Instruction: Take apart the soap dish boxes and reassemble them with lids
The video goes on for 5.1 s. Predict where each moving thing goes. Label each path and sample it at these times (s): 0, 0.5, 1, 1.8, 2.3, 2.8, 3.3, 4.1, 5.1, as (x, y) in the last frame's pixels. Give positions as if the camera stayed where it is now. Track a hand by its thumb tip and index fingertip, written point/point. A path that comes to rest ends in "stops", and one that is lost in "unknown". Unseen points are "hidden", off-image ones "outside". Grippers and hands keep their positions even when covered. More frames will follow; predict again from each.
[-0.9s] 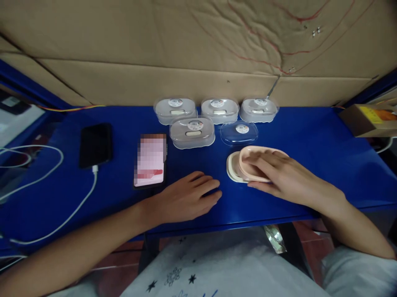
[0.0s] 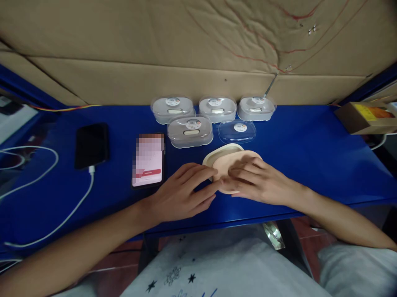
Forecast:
peach soap dish tray: (236, 171) (226, 161) (222, 164) (219, 168) (220, 170) (222, 173) (223, 174) (234, 149) (234, 136)
clear lid with sticker: (237, 131) (237, 131) (237, 131) (236, 133) (243, 140) (224, 171) (225, 171) (235, 146) (234, 133)
grey lidded soap box: (256, 108) (256, 108) (256, 108) (256, 108) (256, 108) (256, 108) (256, 108) (256, 108) (275, 144)
left hand: (210, 191)/(221, 185) (212, 183)/(216, 159) (214, 186)/(214, 158) (212, 191)/(215, 164) (207, 189)/(211, 156) (213, 195)/(211, 148) (213, 192)/(220, 156) (202, 167)/(208, 150) (208, 179)/(216, 171)
right hand: (234, 188)/(223, 182) (228, 181)/(214, 171) (229, 181)/(213, 176) (240, 151)/(237, 131) (243, 157)/(240, 131) (231, 194)/(217, 167) (229, 194)/(216, 170) (236, 166)/(231, 141) (277, 142)/(277, 143)

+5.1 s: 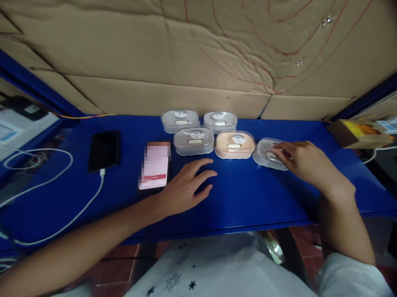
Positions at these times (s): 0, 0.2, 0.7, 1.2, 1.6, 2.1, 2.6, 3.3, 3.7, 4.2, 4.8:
peach soap dish tray: (234, 146) (234, 146) (245, 141) (264, 124) (267, 124) stops
clear lid with sticker: (235, 143) (235, 143) (246, 138) (264, 122) stops
grey lidded soap box: (272, 154) (259, 175) (237, 177) (222, 175) (210, 169) (223, 190) (222, 184) (204, 146) (207, 143) (207, 138) (214, 130)
grey lidded soap box: (194, 140) (194, 140) (194, 140) (194, 140) (194, 140) (194, 142) (213, 124) (214, 122) (214, 122) (232, 123) (245, 131)
clear lid with sticker: (220, 119) (220, 119) (220, 119) (220, 119) (236, 134) (238, 156) (238, 156) (241, 153) (250, 157) stops
grey soap dish tray: (220, 124) (220, 124) (220, 124) (220, 124) (236, 140) (238, 161) (238, 161) (241, 158) (249, 162) stops
left hand: (210, 185)/(217, 177) (211, 192)/(223, 182) (214, 200)/(226, 191) (213, 189)/(217, 181) (201, 183)/(207, 176) (206, 204)/(212, 204) (203, 197)/(209, 196) (197, 163)/(201, 150) (198, 164)/(201, 148) (197, 162)/(199, 143) (203, 153)/(205, 132)
right hand: (274, 152)/(274, 154) (262, 177)/(261, 175) (257, 152)/(251, 145) (240, 133)/(237, 115) (244, 155)/(241, 140) (216, 147)/(205, 138) (224, 124)/(221, 119) (251, 166)/(236, 154) (246, 142)/(231, 134) (239, 131)/(232, 124) (252, 130)/(249, 131)

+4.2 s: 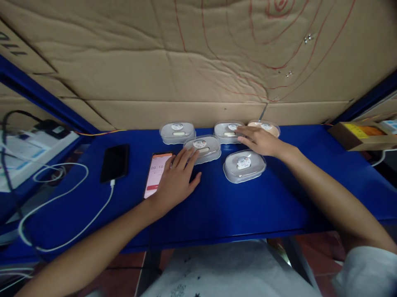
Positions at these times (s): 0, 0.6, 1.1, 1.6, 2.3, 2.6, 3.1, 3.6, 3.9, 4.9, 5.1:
peach soap dish tray: (265, 130) (265, 130) (265, 130) (265, 130) (265, 130) (265, 130) (271, 132) (256, 133) stops
clear lid with sticker: (265, 128) (265, 128) (265, 128) (265, 128) (265, 128) (265, 128) (272, 129) (256, 129) stops
grey lidded soap box: (202, 149) (209, 141) (213, 132) (213, 132) (213, 132) (205, 132) (191, 133) stops
grey lidded soap box: (230, 133) (242, 139) (244, 138) (245, 132) (248, 132) (236, 131) (224, 133) stops
clear lid with sticker: (177, 130) (177, 130) (177, 131) (184, 141) (208, 160) (206, 160) (207, 165) (205, 167) (201, 171) (199, 155) (199, 154)
grey soap dish tray: (178, 134) (178, 134) (177, 135) (184, 145) (208, 165) (206, 164) (207, 170) (205, 171) (202, 176) (202, 181) (202, 181)
clear lid with sticker: (244, 163) (244, 163) (244, 163) (244, 163) (244, 163) (244, 163) (244, 163) (248, 166) (240, 164) (233, 154) (233, 153)
grey soap dish tray: (244, 168) (244, 168) (244, 168) (244, 168) (244, 168) (244, 168) (244, 168) (249, 170) (242, 169) (248, 181) (248, 181)
left hand: (198, 171)/(200, 152) (203, 162)/(205, 142) (189, 141)/(184, 129) (188, 152)/(189, 141) (206, 153)/(214, 144) (206, 138)/(207, 133) (204, 180)/(207, 159) (202, 178)/(203, 157) (206, 187)/(207, 162) (200, 158)/(204, 146) (200, 163)/(202, 152)
right hand: (236, 139)/(231, 133) (250, 138)/(247, 139) (251, 138)/(246, 136) (249, 136)/(248, 128) (251, 134)/(240, 126) (237, 136)/(232, 126) (269, 135)/(272, 125) (261, 174)/(247, 153) (248, 182)/(239, 153) (243, 159)/(236, 152) (242, 175)/(235, 165)

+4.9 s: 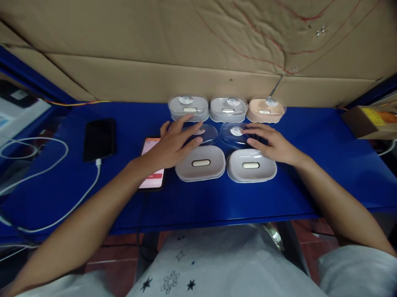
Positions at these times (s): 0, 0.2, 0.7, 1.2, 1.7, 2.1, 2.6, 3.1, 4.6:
grey soap dish tray: (200, 163) (200, 163) (202, 163) (203, 174) (205, 173) (206, 172) (200, 159) (206, 161) (196, 150)
grey soap dish tray: (251, 166) (251, 166) (251, 169) (252, 174) (254, 179) (255, 177) (251, 159) (247, 149) (249, 149)
left hand: (200, 138)/(204, 125) (199, 143)/(202, 131) (207, 179)/(212, 149) (207, 199)/(218, 160) (208, 192)/(220, 161) (208, 190)/(218, 158) (205, 172)/(209, 144) (203, 162)/(205, 145) (201, 164)/(203, 149)
right hand: (248, 142)/(241, 133) (246, 159)/(239, 148) (250, 188)/(235, 153) (245, 193)/(229, 159) (259, 203)/(237, 162) (257, 199)/(240, 160) (251, 182)/(240, 141) (241, 171)/(234, 142) (238, 183)/(239, 188)

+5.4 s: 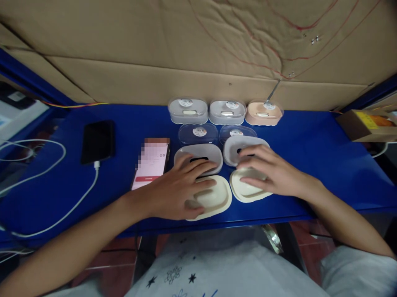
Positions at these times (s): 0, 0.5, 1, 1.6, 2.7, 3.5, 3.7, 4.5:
grey soap dish tray: (198, 159) (198, 159) (198, 159) (195, 161) (199, 160) (200, 160) (200, 160) (209, 167)
cream soap dish base: (207, 196) (208, 195) (200, 190) (201, 200) (201, 200) (201, 200) (200, 199) (219, 191)
grey soap dish tray: (246, 151) (239, 147) (243, 153) (248, 162) stops
cream soap dish base: (251, 185) (256, 176) (261, 184) (262, 203) stops
left hand: (206, 205)/(214, 188) (222, 230)/(237, 201) (246, 234)/(246, 205) (211, 174)/(209, 167) (214, 190)/(207, 186) (203, 171)/(203, 143) (203, 175)/(205, 146) (205, 166)/(214, 156)
right hand: (243, 181)/(237, 172) (247, 164)/(234, 162) (244, 171)/(235, 168) (247, 160)/(239, 153) (245, 191)/(243, 187) (235, 220)/(226, 208) (226, 220)/(218, 209) (254, 202)/(234, 192)

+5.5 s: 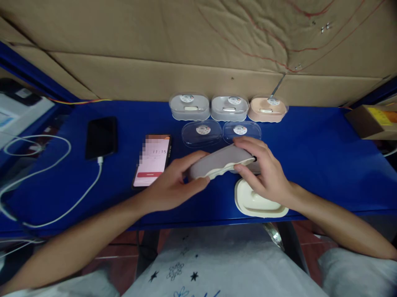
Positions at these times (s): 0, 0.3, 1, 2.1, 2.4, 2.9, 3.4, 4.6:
clear lid with sticker: (202, 132) (202, 132) (205, 123) (195, 117) (193, 120) (191, 120) (190, 95) (225, 151)
grey soap dish tray: (220, 161) (210, 155) (204, 148) (197, 133) (194, 132) (193, 132) (191, 103) (225, 159)
cream soap dish base: (222, 171) hidden hidden hidden hidden hidden (195, 124) hidden
left hand: (212, 176)/(214, 166) (195, 162)/(209, 159) (194, 150)/(198, 143) (188, 139)/(167, 93) (187, 138)/(167, 92) (185, 138)/(169, 96) (185, 132)/(170, 109) (204, 165)/(214, 160)
right hand: (236, 168)/(232, 142) (242, 149)/(221, 136) (214, 113)/(205, 122) (215, 129)/(208, 115) (212, 140)/(206, 121) (211, 145)/(200, 123) (207, 136)/(202, 100) (234, 186)/(221, 135)

